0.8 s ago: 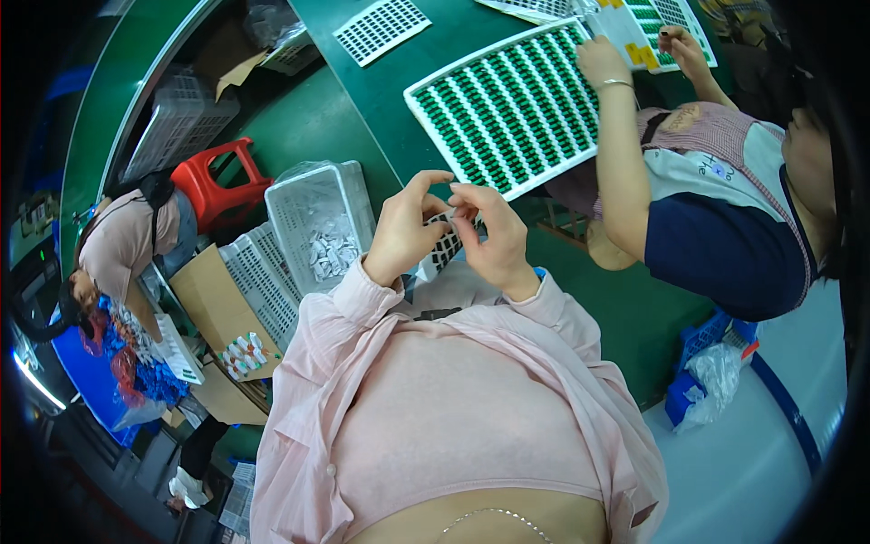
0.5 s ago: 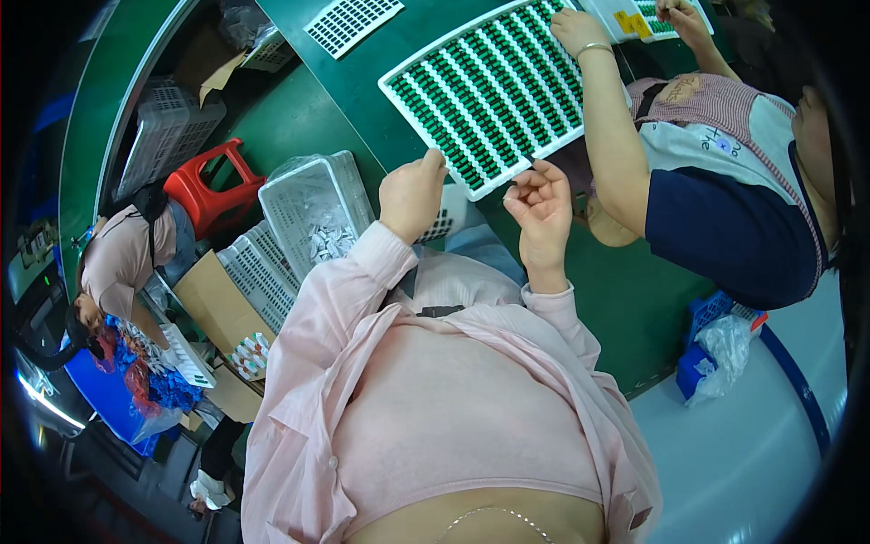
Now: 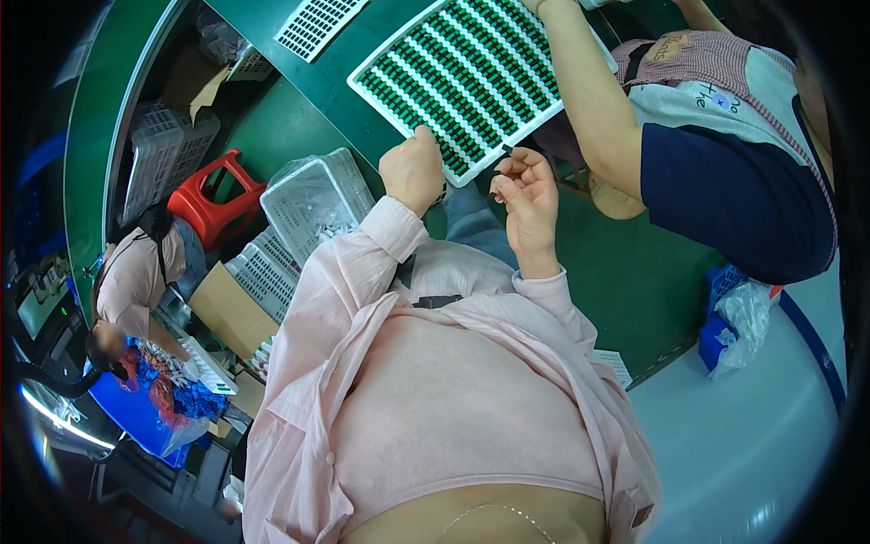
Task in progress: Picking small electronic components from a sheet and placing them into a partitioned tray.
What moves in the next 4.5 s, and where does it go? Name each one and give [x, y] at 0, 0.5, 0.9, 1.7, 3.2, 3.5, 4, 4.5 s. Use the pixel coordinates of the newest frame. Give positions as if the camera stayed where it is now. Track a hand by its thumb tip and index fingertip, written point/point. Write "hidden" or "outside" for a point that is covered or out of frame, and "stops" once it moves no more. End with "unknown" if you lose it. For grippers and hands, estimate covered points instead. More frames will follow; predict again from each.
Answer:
white sheet of small black pads: [429, 207] [429, 206] [434, 219] [449, 211] [437, 237] [435, 236] [432, 236] [448, 243]
small black adhesive pad: [507, 148] [489, 151] [476, 134] [500, 142] [466, 133] [465, 135] hidden hidden
small green electronic component: hidden hidden hidden hidden [440, 154] [438, 152] [434, 150] [452, 177]
left hand: [434, 146]/[427, 145] [419, 149]/[415, 149] [430, 161]/[426, 162] [432, 142]/[425, 142] [427, 164]/[425, 163] [426, 164]/[425, 165] [423, 165]/[420, 164] [438, 184]/[434, 179]
right hand: [500, 179]/[513, 152] [485, 175]/[493, 153] [474, 156]/[484, 135] [496, 157]/[505, 142] [452, 159]/[474, 130] [451, 157]/[474, 130] [449, 160]/[467, 136] [464, 178]/[473, 137]

